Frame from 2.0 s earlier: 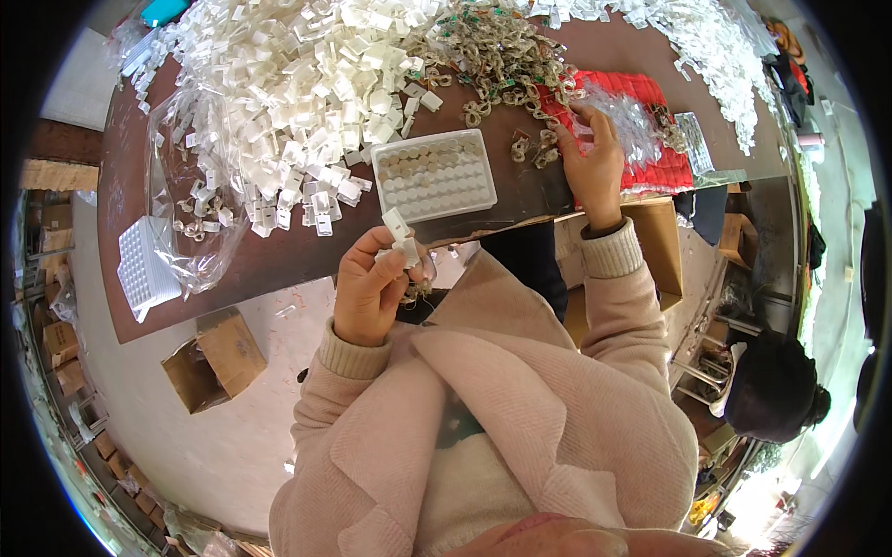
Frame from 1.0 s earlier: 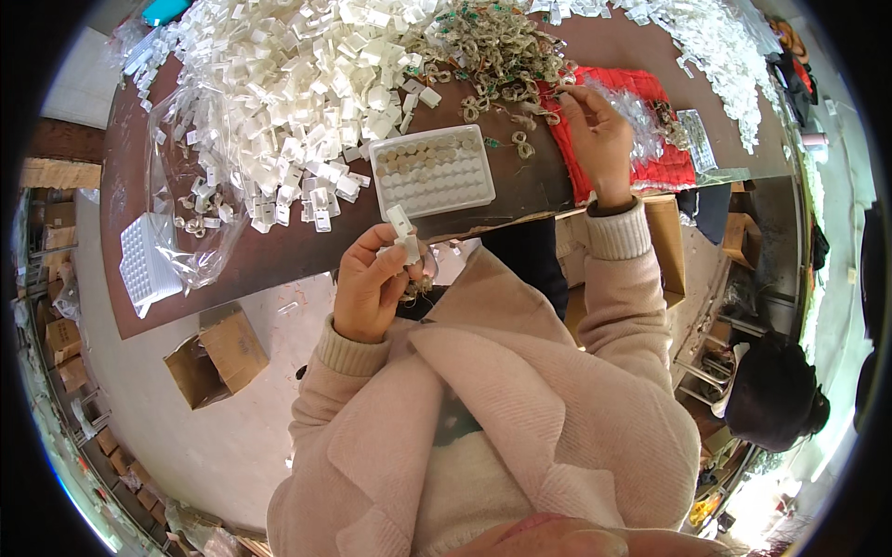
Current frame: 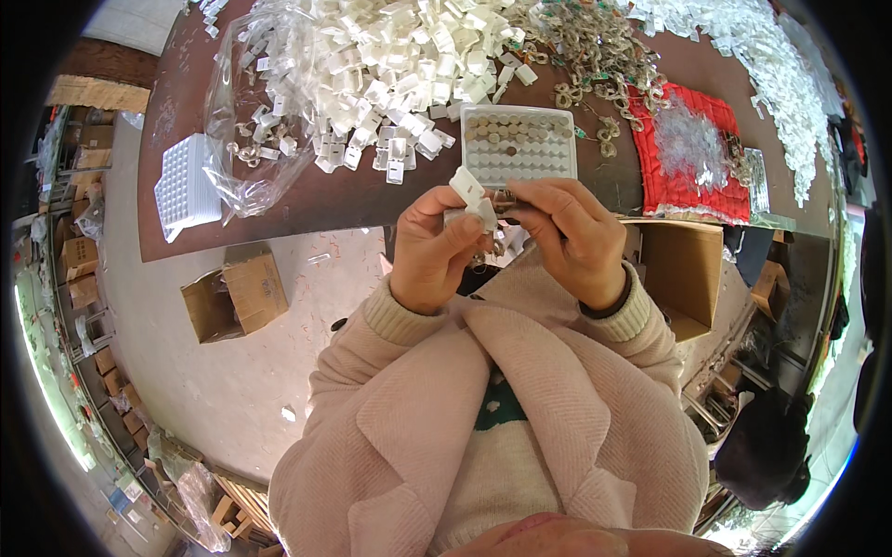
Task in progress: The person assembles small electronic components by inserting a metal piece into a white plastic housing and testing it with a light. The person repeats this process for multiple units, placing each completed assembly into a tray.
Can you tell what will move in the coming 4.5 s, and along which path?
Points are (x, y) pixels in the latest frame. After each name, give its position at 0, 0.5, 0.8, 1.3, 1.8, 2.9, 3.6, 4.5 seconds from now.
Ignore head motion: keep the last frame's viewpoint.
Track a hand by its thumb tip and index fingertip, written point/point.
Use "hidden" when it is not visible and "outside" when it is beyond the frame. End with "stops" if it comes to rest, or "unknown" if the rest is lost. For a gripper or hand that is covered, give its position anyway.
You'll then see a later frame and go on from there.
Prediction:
white hinged plastic housing: (472, 196) (459, 201) (451, 200) (449, 184) (441, 186) (450, 187) (447, 175) (451, 174)
coiled LED wire with green circuit board: (505, 203) (539, 226) (527, 231) (525, 231) (511, 226) (480, 227) stops
left hand: (468, 213)/(475, 187) (473, 221)/(460, 197) (466, 219)/(448, 199) (458, 214)/(439, 198) (455, 213)/(431, 199) (436, 204)/(439, 193) (430, 191)/(436, 178) (440, 194)/(441, 178)
right hand: (522, 210)/(521, 184) (506, 217)/(503, 200) (494, 231)/(487, 207) (483, 222)/(479, 197) (479, 218)/(487, 195) (522, 162)/(518, 144) (507, 143)/(505, 131) (485, 196)/(470, 176)

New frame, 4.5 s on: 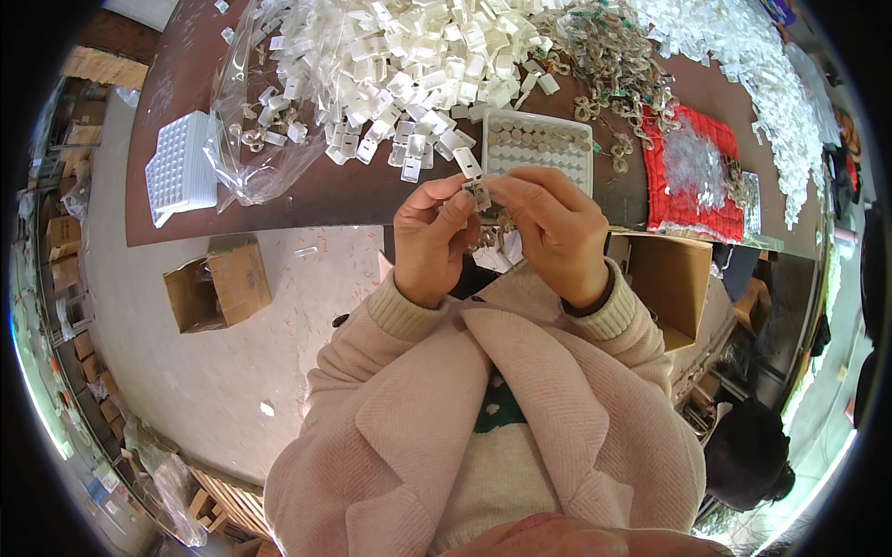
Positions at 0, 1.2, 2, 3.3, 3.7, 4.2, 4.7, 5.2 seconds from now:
white hinged plastic housing: (472, 177) (457, 172) (457, 176) (465, 206) (471, 213) (473, 211) (492, 218) (515, 225)
coiled LED wire with green circuit board: (491, 230) (480, 222) (473, 246) (480, 260) (487, 258) (487, 257) (504, 262) (521, 262)
left hand: (459, 196)/(462, 181) (445, 185)/(448, 174) (446, 197)/(451, 187) (446, 205)/(460, 191) (453, 207)/(464, 196) (452, 207)/(463, 195) (471, 217)/(481, 199) (497, 226)/(501, 207)
right hand: (508, 203)/(497, 182) (509, 147)/(496, 128) (483, 223)/(475, 194) (509, 240)/(492, 221) (676, 205)/(681, 195) (679, 202)/(681, 198) (655, 199)/(658, 191) (544, 220)/(540, 215)

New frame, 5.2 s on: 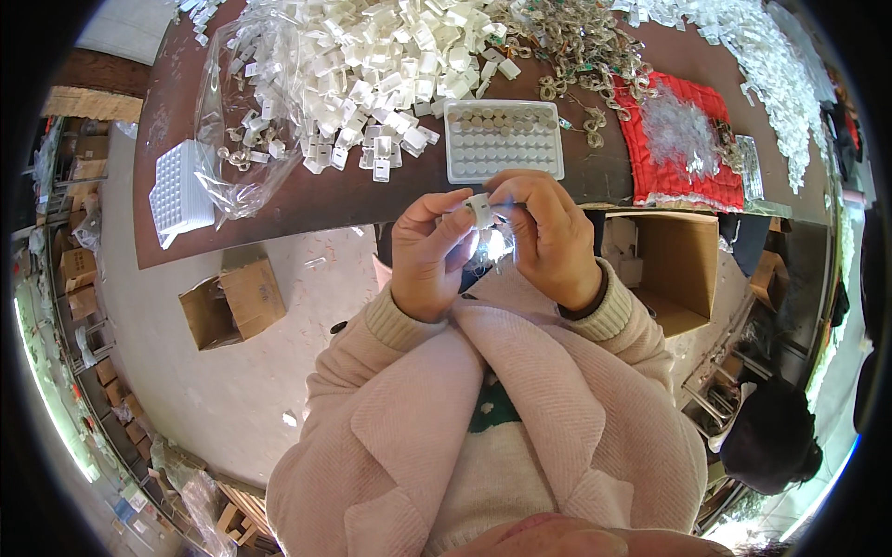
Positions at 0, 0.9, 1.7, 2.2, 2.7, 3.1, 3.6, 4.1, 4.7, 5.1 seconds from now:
white hinged plastic housing: (478, 210) (419, 184) hidden hidden hidden hidden hidden hidden hidden hidden
white hinged plastic housing: hidden hidden hidden hidden (433, 209) (444, 216) (427, 196) (420, 179) (423, 178) (414, 170)
coiled LED wire with green circuit board: (491, 246) (440, 225) hidden hidden hidden hidden hidden hidden hidden hidden
coiled LED wire with green circuit board: (594, 127) (590, 131) (519, 180) (490, 194) (508, 201) (503, 189) (504, 212) (490, 207) (486, 213) (443, 220)
left hand: (461, 213)/(465, 194) (393, 176)/(410, 155) (502, 193)/(503, 166) (388, 163)/(366, 153) (461, 216)/(449, 184) (464, 219)/(454, 188) (447, 214)/(437, 181) (435, 206)/(407, 190) (427, 210)/(408, 196) (411, 191)/(402, 178)
right hand: (506, 201)/(499, 196) (580, 127)/(578, 107) (535, 197)/(525, 183) (510, 208)/(498, 193) (479, 198)/(472, 183) (480, 194)/(476, 174) (472, 201)/(462, 187) (454, 212)/(450, 190) (455, 220)/(451, 196) (515, 149)/(510, 131)

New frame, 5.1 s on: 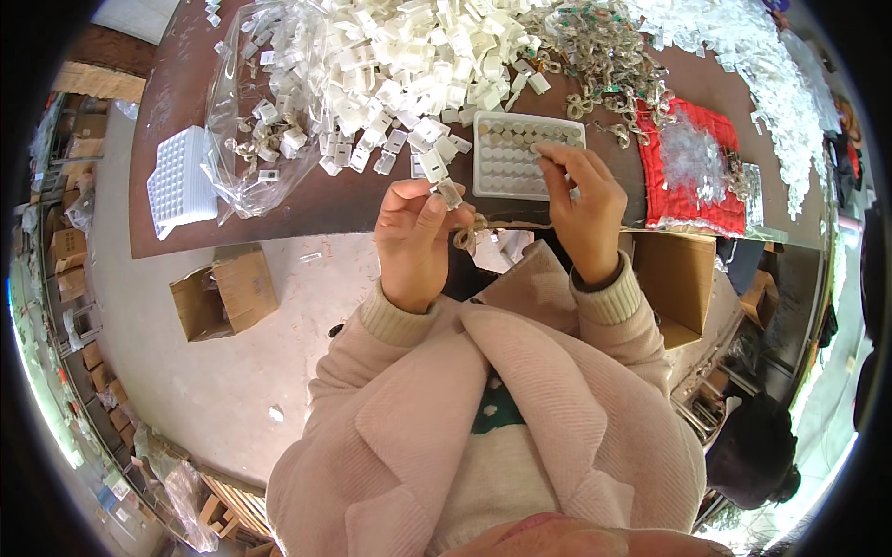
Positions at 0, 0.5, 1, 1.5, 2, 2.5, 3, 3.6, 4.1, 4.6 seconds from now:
white hinged plastic housing: (440, 180) (446, 177) (473, 177) (467, 176) (452, 170) (447, 169) (457, 186) (481, 214) (465, 218) (478, 217)
coiled LED wire with green circuit board: (468, 234) (463, 230) (481, 236) (473, 240) (464, 230) (461, 228) (463, 253) (472, 267) (481, 273) (489, 261)
left hand: (437, 202)/(428, 186) (437, 198)/(430, 182) (461, 205)/(457, 184) (452, 198)/(453, 182) (438, 189)/(440, 179) (433, 188)/(434, 178) (437, 205)/(443, 192) (461, 219)/(470, 208) (445, 213)/(485, 193) (454, 209)/(471, 209)
right hand: (542, 166)/(540, 148) (542, 151)/(537, 137) (502, 204)/(497, 186) (499, 208)/(485, 179) (501, 168)/(488, 145) (488, 149)/(485, 134) (477, 203)/(471, 189) (489, 201)/(484, 179) (486, 229)/(480, 220) (648, 186)/(650, 176)

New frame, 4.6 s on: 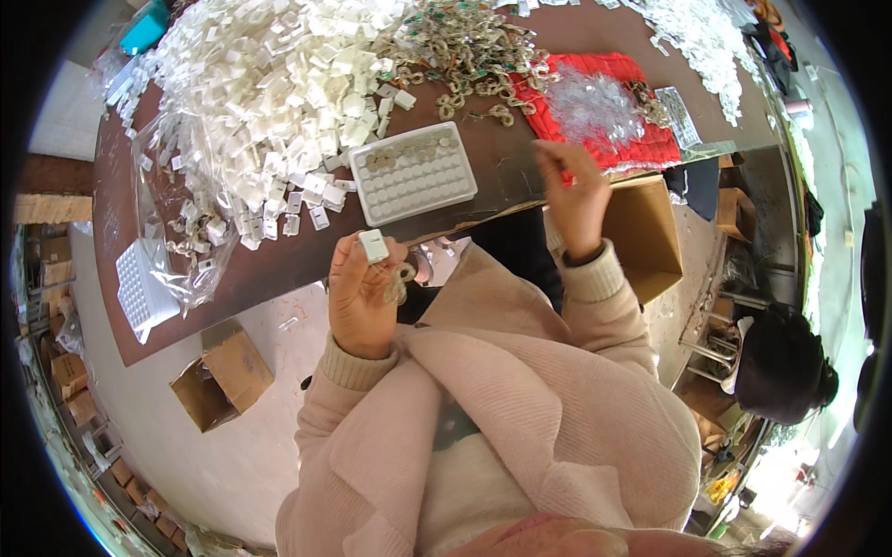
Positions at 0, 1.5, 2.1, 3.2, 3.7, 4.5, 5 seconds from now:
white hinged plastic housing: (374, 246) (389, 244) (419, 246) (412, 246) (389, 256) (393, 254) hidden
coiled LED wire with green circuit board: (397, 283) (406, 284) (435, 285) (429, 278) (404, 285) hidden hidden
coiled LED wire with green circuit board: (500, 114) (500, 114) (500, 114) (500, 114) (482, 151) (449, 221) (417, 241)
left hand: (348, 248)/(367, 242) (363, 243)/(383, 236) (400, 249)/(410, 232) (403, 252)/(393, 237) (375, 232)/(393, 225) (424, 250)/(416, 225) (383, 241)/(383, 232)
right hand: (544, 153)/(543, 143) (569, 160)/(569, 154) (530, 177)/(528, 171) (427, 238)/(421, 231) (487, 123)/(484, 114) (464, 220)/(457, 206) (418, 252)/(400, 226)

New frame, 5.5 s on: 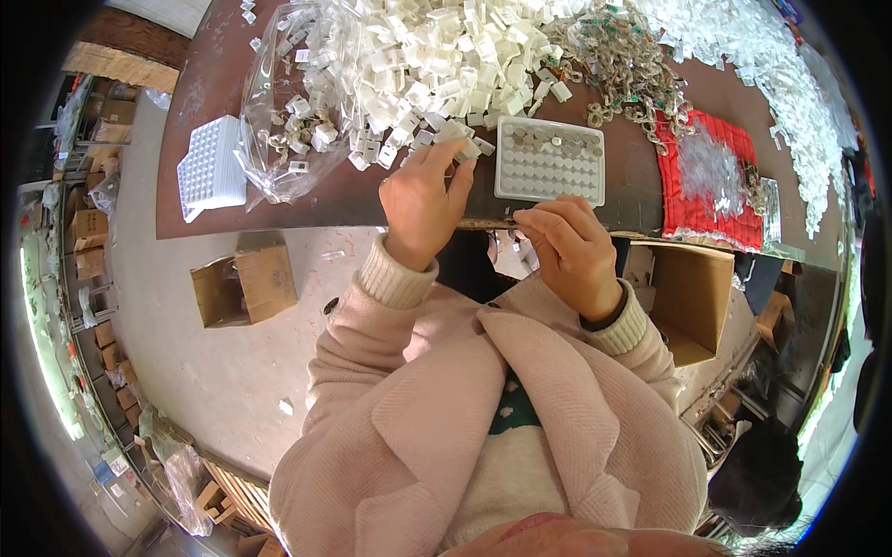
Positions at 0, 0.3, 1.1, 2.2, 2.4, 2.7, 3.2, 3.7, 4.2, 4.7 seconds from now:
white hinged plastic housing: hidden hidden (481, 204) (477, 198) (470, 193) (470, 190) (451, 181) (491, 187) (500, 191) (499, 185)
coiled LED wire with green circuit board: (513, 220) (519, 215) (553, 232) (540, 227) (526, 223) (512, 238) (477, 238) (489, 245) (505, 244) (500, 249)
left hand: (472, 162)/(461, 145) (473, 152)/(454, 136) (496, 225)/(483, 206) (482, 224)/(462, 210) (467, 217)/(457, 207) (462, 209)/(459, 201) (441, 198)/(440, 190) (475, 202)/(474, 188) (487, 214)/(486, 197) (486, 209)/(485, 199)
right hand: (530, 229)/(527, 214) (539, 225)/(533, 209) (527, 220)/(525, 208) (516, 224)/(525, 210) (505, 221)/(522, 210) (496, 236)/(507, 224) (582, 171)/(578, 155) (572, 156)/(571, 143) (526, 223)/(518, 205) (517, 213)/(504, 196)

